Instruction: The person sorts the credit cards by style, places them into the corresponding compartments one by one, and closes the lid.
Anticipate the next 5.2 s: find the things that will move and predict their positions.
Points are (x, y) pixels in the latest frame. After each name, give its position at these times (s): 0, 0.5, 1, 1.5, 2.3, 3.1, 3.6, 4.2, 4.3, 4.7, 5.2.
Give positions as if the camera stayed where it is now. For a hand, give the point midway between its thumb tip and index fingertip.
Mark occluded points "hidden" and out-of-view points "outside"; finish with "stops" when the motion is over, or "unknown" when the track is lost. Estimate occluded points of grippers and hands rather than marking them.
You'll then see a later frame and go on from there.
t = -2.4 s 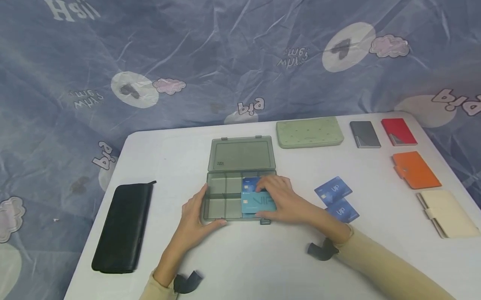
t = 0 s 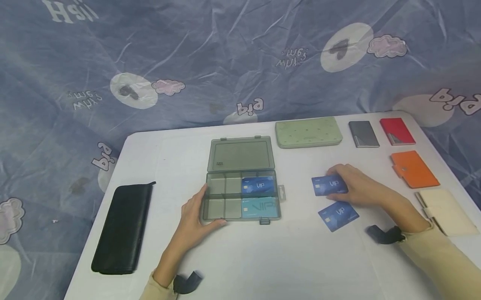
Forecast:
dark blue VIP card: (330, 185) (279, 179) (256, 179) (258, 182) (258, 186) (258, 186) (258, 186) (258, 186) (258, 186) hidden hidden
dark blue VIP card: (338, 215) (338, 215) (338, 215) (338, 215) (336, 213) (329, 192) (327, 190) (272, 177) (261, 175) (249, 180) (256, 184)
right hand: (332, 186) (283, 181) (259, 182) (261, 182) (338, 209) (336, 194) (332, 191) (278, 179) (267, 179) (254, 182) (262, 185)

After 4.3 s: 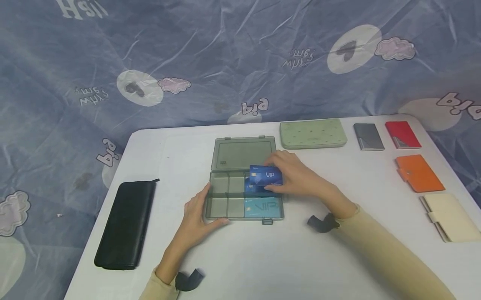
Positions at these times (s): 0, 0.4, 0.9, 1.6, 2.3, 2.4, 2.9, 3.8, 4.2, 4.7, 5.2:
translucent green compartment box: (245, 187) (245, 186) (245, 186) (245, 186) (244, 185) (244, 184) (245, 185) (247, 191) (247, 197) (247, 198) (244, 191)
dark blue VIP card: (266, 175) (252, 178) (258, 183) stops
left hand: (223, 202) (223, 202) (223, 202) (220, 189) (213, 169) (213, 169) (215, 172) (213, 171) (217, 177) (220, 184) (217, 178)
right hand: (272, 179) (258, 182) (266, 185) (283, 171) (281, 169) (282, 167) (285, 168) (289, 177) (289, 181) (284, 190) (281, 190)

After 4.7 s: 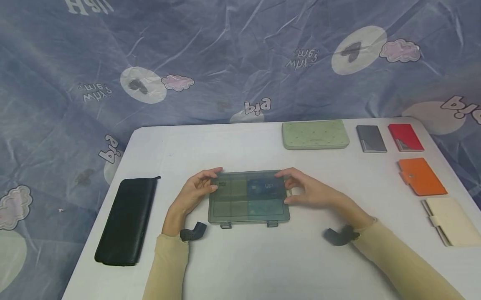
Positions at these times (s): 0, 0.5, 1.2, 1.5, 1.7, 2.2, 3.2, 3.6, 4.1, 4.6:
translucent green compartment box: (249, 197) (246, 191) (250, 180) stops
left hand: (222, 183) (219, 177) (222, 183) (226, 189) (230, 189) (233, 189) (235, 187) (235, 187) (234, 187) (232, 183)
right hand: (286, 190) (283, 190) (282, 194) (281, 191) (278, 190) stops

